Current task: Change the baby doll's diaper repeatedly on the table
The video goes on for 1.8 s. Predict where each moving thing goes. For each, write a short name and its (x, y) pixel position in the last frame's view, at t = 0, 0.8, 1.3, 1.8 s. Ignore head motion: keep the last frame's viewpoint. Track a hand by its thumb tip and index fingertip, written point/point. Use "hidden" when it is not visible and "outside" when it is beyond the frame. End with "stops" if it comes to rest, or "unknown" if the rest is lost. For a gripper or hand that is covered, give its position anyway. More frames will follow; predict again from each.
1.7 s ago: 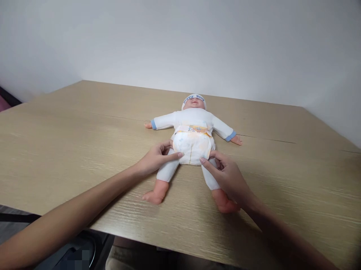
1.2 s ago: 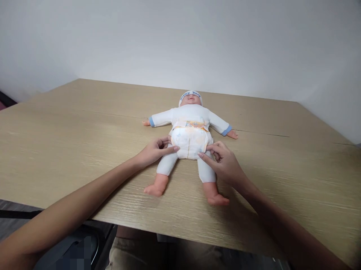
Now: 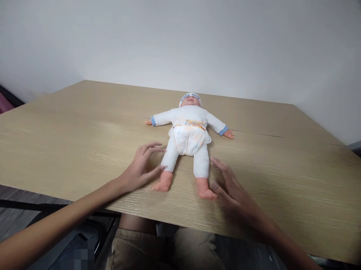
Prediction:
baby doll in white outfit: (189, 126) (191, 128) (193, 131) outside
white disposable diaper: (189, 139) (191, 140) (198, 146) outside
left hand: (163, 166)/(165, 150) (170, 120)/(164, 115) (174, 128)/(164, 126) outside
right hand: (212, 182)/(212, 158) (210, 124)/(213, 117) (209, 127)/(211, 121) outside/(200, 268)

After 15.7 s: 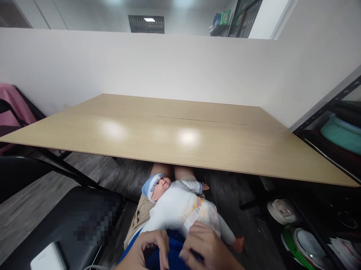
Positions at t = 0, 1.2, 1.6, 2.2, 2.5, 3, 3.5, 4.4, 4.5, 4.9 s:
baby doll in white outfit: (183, 210) (183, 210) (183, 210) (183, 210) (188, 209) (185, 204) (182, 205) (176, 207) stops
white disposable diaper: (202, 216) (202, 216) (203, 222) (218, 235) (220, 232) (209, 210) (198, 188) (193, 189) (194, 192) (196, 193)
left hand: outside/(166, 268) (202, 243)/(196, 235) (196, 223)/(199, 214) (190, 251)/(186, 249) (211, 232)/(211, 215) (222, 229)/(217, 209) unknown

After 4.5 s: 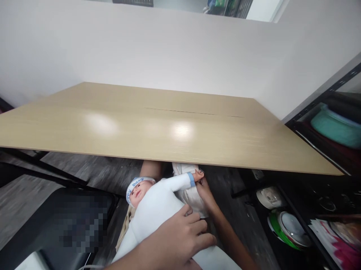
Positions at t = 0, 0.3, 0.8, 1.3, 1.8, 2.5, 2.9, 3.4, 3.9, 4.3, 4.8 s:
baby doll in white outfit: (166, 221) (168, 221) (167, 220) (165, 220) (164, 219) (157, 246) (190, 204) (188, 153) (183, 137) (181, 126) (180, 115)
white disposable diaper: (190, 194) (192, 194) (192, 194) (184, 173) stops
left hand: outside/(212, 240) outside/(213, 238) outside/(212, 234) (208, 268)/(211, 234) (208, 268)/(218, 239) (126, 244)/(109, 224) (150, 179)/(149, 172) (164, 140)/(164, 135) (161, 127)/(157, 120) (162, 119)/(156, 115) (164, 110)/(158, 105)
right hand: (192, 174)/(191, 171) (197, 179)/(195, 183) (198, 161)/(198, 160) (205, 171)/(203, 172) (188, 189)/(182, 176) (172, 206)/(154, 192) (210, 165)/(205, 156) (209, 142)/(210, 140) (204, 132)/(206, 132) (199, 122)/(202, 122) (198, 112)/(201, 109)

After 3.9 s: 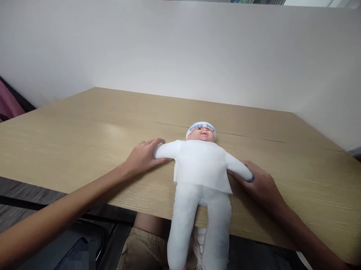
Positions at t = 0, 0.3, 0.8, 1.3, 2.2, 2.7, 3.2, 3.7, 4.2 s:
baby doll in white outfit: (202, 180) (198, 154) (196, 135) (198, 136) (198, 132) stops
white disposable diaper: (199, 244) (199, 244) (199, 244) (199, 244) (199, 244) (208, 269) outside outside outside
left hand: (170, 158)/(165, 145) (172, 142)/(164, 135) (175, 127)/(168, 120) (174, 127)/(169, 119) (171, 126)/(167, 116) (195, 256)/(194, 262) outside/(192, 253) unknown
right hand: (233, 170)/(235, 168) (224, 150)/(227, 148) (220, 134)/(224, 129) (222, 135)/(225, 130) (223, 134)/(231, 123) unknown

